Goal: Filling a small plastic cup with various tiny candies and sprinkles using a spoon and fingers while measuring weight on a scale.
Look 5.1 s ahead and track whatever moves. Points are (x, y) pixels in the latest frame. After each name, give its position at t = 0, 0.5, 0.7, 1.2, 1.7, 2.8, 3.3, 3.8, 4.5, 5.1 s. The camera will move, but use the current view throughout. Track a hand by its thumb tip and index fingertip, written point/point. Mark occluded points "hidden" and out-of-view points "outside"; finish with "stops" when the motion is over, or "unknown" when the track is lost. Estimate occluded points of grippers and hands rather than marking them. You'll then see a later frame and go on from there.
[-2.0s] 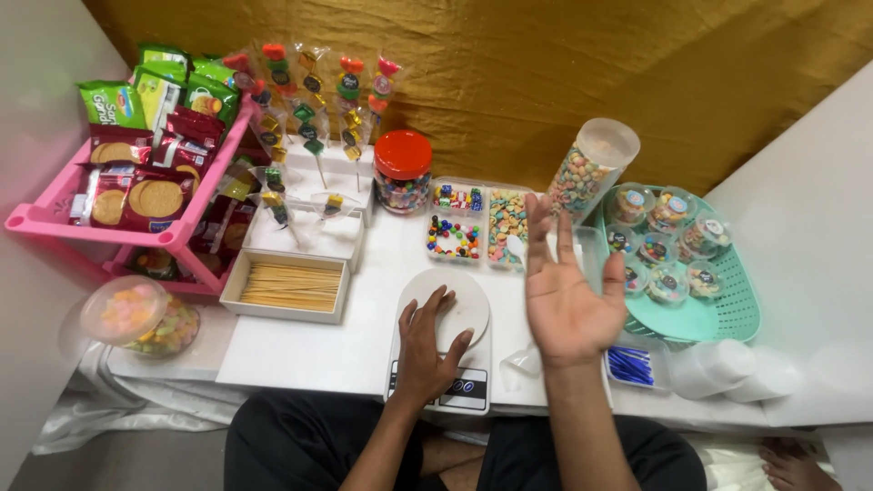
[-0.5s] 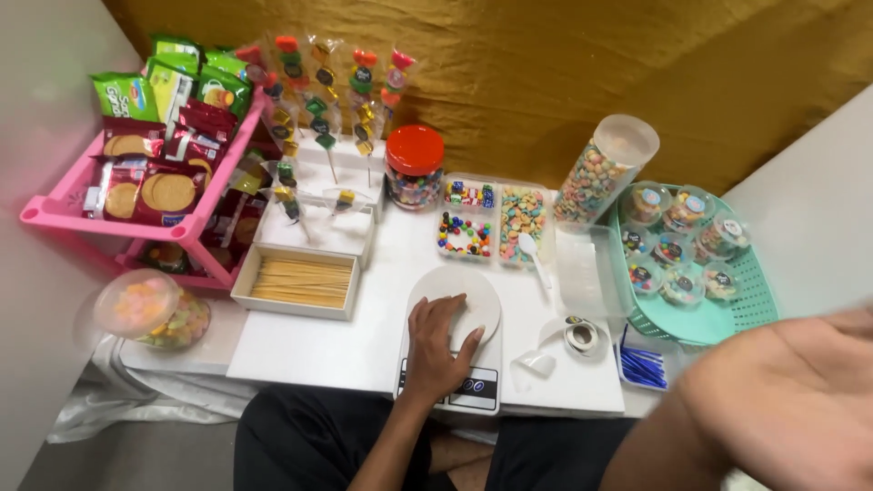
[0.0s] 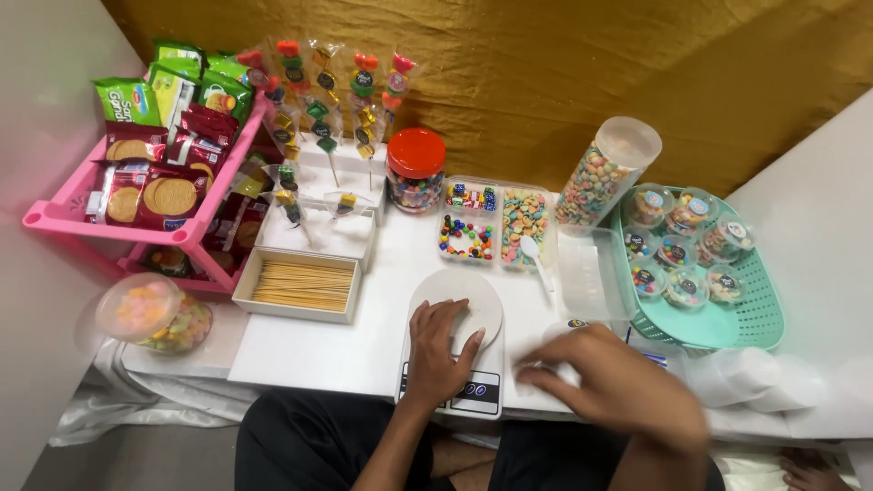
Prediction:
left hand: (481, 335)/(466, 305) (479, 331)/(468, 305) (480, 328)/(470, 309) (476, 328)/(468, 308) (477, 329)/(470, 312) (473, 333)/(472, 319) (472, 332)/(471, 319) (471, 332)/(472, 320) (435, 288)/(432, 273) (430, 291)/(422, 273)
right hand: (526, 387)/(522, 374) (857, 333)/(843, 217) (639, 316)/(613, 295) (521, 254)/(556, 195) (743, 362)/(716, 391) (528, 330)/(517, 311) (491, 352)/(491, 354) (485, 348)/(491, 353) stops

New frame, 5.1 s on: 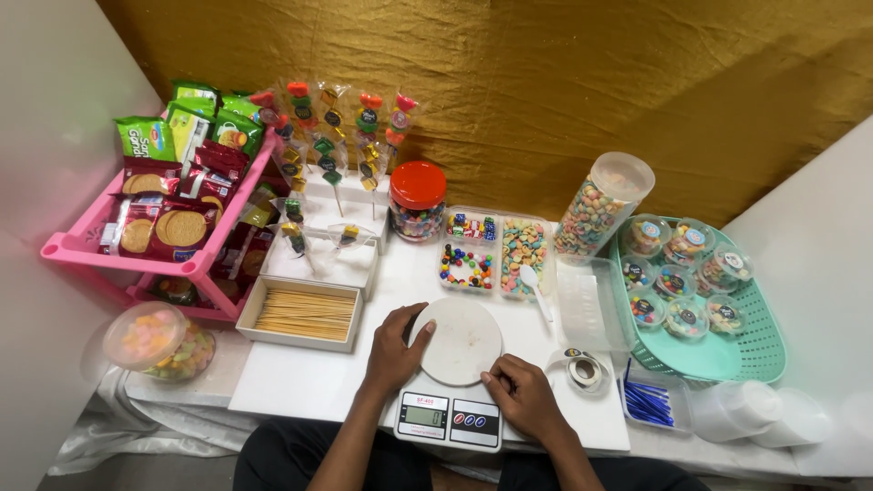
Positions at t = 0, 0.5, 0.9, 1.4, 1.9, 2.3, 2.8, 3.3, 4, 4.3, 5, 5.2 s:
small clear plastic cup: hidden hidden hidden hidden hidden hidden hidden hidden (763, 396) (771, 393) (625, 332) (626, 333)
right hand: (485, 378)/(494, 391) (486, 378)/(494, 392) (486, 377)/(496, 393) (486, 376)/(496, 390) (486, 376)/(496, 391) (487, 378)/(494, 391) (572, 353)/(572, 351) (720, 388)/(758, 383) (738, 385)/(780, 378) (746, 378)/(786, 364) (640, 346)/(646, 317) (649, 344)/(654, 317)

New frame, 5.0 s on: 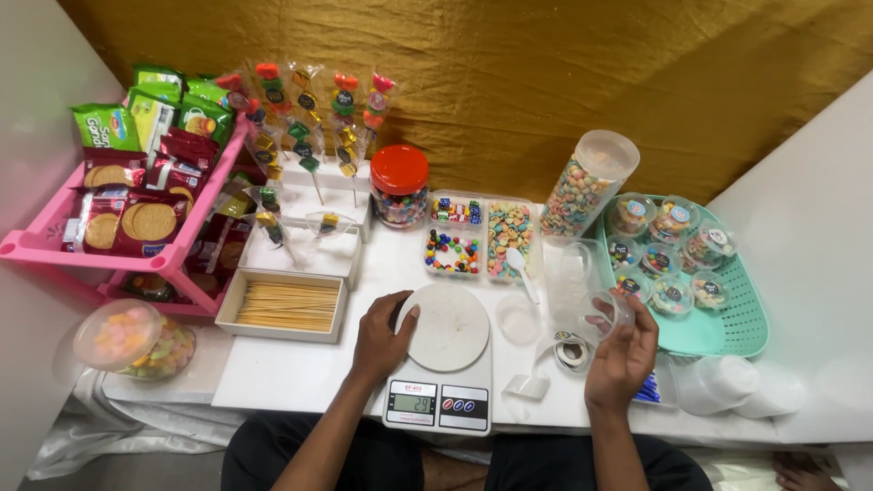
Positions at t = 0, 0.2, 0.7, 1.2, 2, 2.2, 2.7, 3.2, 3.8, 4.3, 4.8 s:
small clear plastic cup: (611, 312) (612, 313) (754, 362) (733, 366) (731, 368) (730, 368) (599, 333) (579, 333) (561, 351) (459, 316) (445, 338)
left hand: (415, 311)/(410, 295) (416, 310)/(409, 294) (415, 311)/(409, 296) (414, 311)/(409, 295) (415, 309)/(410, 294) (415, 310)/(409, 295) (414, 311)/(409, 295) (414, 310)/(408, 296) (407, 310)/(406, 288) (472, 334)/(471, 323) (460, 376)/(456, 309)
right hand: (625, 326)/(632, 297) (635, 324)/(639, 297) (736, 339)/(785, 348) (704, 348)/(741, 351) (703, 361)/(747, 359) (696, 359)/(754, 354) (580, 318)/(601, 312) (607, 320)/(611, 318) (589, 322)/(592, 313) (526, 342)/(535, 334) (523, 337)/(527, 325)

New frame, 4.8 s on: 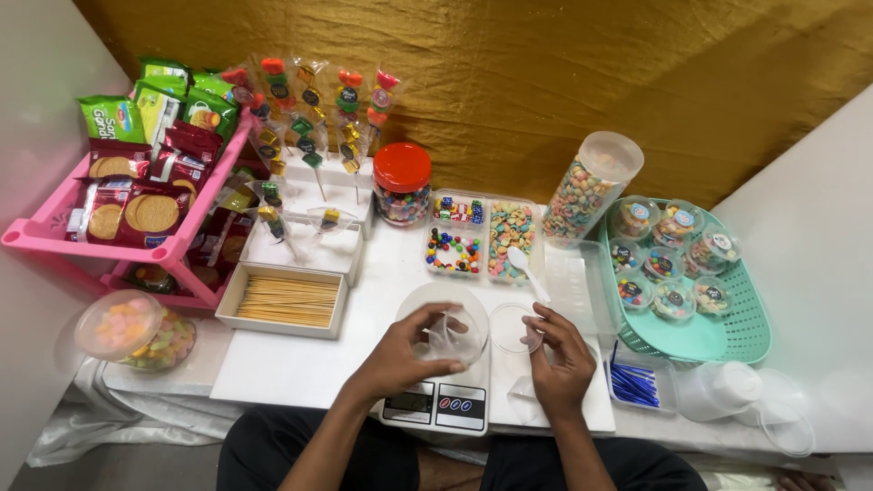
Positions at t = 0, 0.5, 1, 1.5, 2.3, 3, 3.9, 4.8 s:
small clear plastic cup: (447, 334) (424, 307) (429, 316) (431, 318) (443, 319) (448, 331) (445, 333) (440, 327)
small clear round lid: (514, 327) (472, 304) (472, 304) (472, 304) (472, 304) (472, 304) (472, 304) (445, 294)
left hand: (462, 372)/(459, 306) (440, 334)/(416, 287) (441, 345)/(419, 303) (443, 344)/(418, 302) (447, 351)/(424, 304) (445, 341)/(435, 289) (452, 364)/(446, 305) (447, 356)/(426, 291)
right hand: (525, 336)/(530, 324) (516, 344)/(529, 308) (499, 354)/(491, 341) (500, 355)/(490, 341) (481, 361)/(479, 349) (465, 357)/(466, 319) (464, 353)/(460, 331) (459, 361)/(462, 311)

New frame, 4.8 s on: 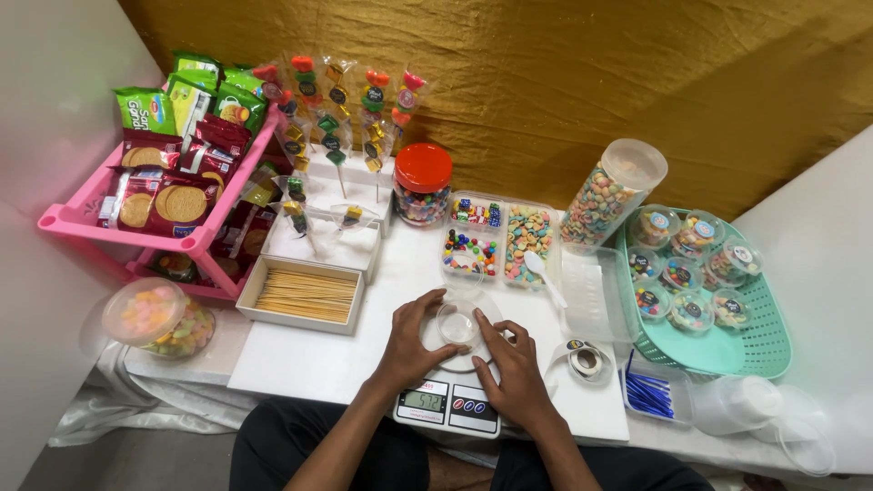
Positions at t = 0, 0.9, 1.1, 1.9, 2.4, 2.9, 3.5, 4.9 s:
white plastic spoon: (544, 277) (544, 277) (542, 273) (546, 260) (544, 262) (530, 266) (532, 266) (560, 276)
small clear round lid: (464, 295) (439, 262) stops
left hand: (463, 356)/(443, 291) (461, 346)/(437, 295) (463, 342)/(439, 300) (460, 338)/(440, 287) (461, 342)/(442, 288) (460, 342)/(440, 288) (461, 342)/(441, 290) (465, 337)/(442, 298)
right hand: (476, 361)/(479, 312) (530, 333)/(531, 311) (553, 302)/(564, 289) (568, 272)/(568, 259) (570, 271)/(574, 262) (540, 281)/(539, 269) (538, 281)/(540, 267) (574, 295)/(578, 279)

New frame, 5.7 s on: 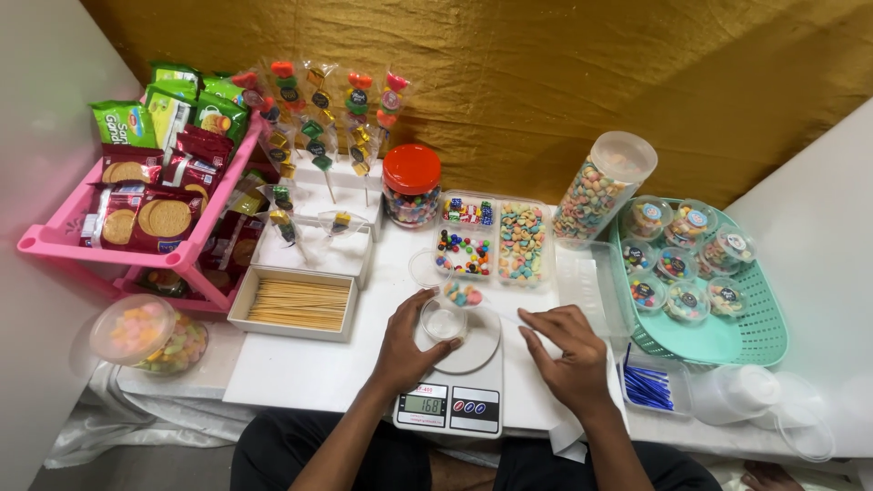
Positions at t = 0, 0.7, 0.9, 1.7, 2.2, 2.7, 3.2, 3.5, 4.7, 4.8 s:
white plastic spoon: (491, 308) (471, 325) (472, 324) (476, 319) (559, 269) (545, 267) stops
right hand: (523, 335)/(522, 311) (503, 346)/(495, 325) (505, 345)/(496, 328) (513, 339)/(504, 321) (588, 290)/(588, 281) (568, 286)/(561, 274) (557, 292)/(554, 280) stops

